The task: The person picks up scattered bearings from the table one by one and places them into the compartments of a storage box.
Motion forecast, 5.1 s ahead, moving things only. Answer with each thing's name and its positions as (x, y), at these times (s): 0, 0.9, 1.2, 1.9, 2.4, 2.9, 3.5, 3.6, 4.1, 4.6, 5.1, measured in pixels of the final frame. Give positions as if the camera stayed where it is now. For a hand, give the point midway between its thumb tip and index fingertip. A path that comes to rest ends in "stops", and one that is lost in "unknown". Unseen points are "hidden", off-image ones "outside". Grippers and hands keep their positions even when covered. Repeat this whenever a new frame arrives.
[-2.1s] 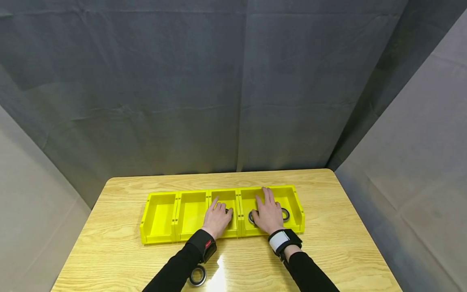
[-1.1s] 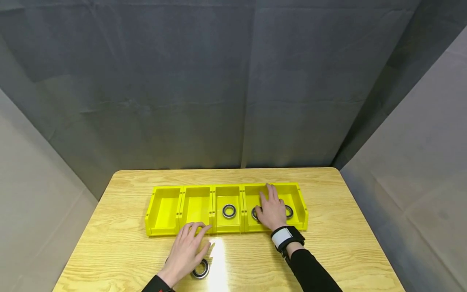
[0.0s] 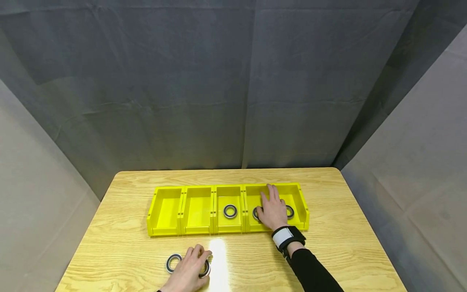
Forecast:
metal ball bearing: (202, 268) (202, 269) (202, 266) (197, 243) (196, 226) (198, 217) (202, 215) stops
left hand: (212, 264) (210, 270) (210, 266) (205, 243) (203, 224) (205, 215) (209, 214) (210, 215) (208, 217) (202, 246) (197, 257)

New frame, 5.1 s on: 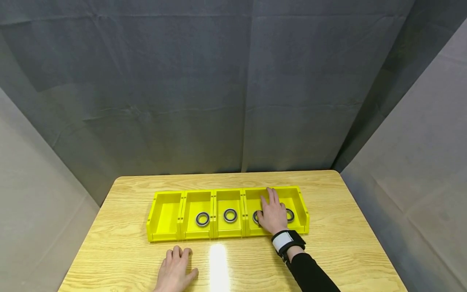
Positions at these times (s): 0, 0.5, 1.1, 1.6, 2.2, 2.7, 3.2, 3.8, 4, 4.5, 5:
metal ball bearing: hidden (175, 267) (175, 268) (175, 268) (175, 266) (173, 263) (175, 259) (176, 255) (176, 252) (177, 243) (180, 235)
left hand: (197, 262) (189, 265) (186, 267) (186, 266) (186, 264) (184, 261) (185, 255) (186, 250) (187, 248) (188, 238) (190, 231)

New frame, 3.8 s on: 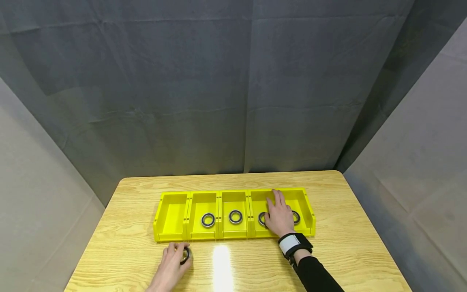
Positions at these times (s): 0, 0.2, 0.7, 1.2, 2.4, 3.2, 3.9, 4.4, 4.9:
metal ball bearing: (182, 255) (182, 253) (183, 243) (186, 236) (189, 230) (189, 229) (189, 228) (187, 227) (186, 225)
left hand: (192, 250) (192, 248) (194, 239) (196, 232) (198, 225) (197, 224) (198, 223) (196, 222) (194, 221)

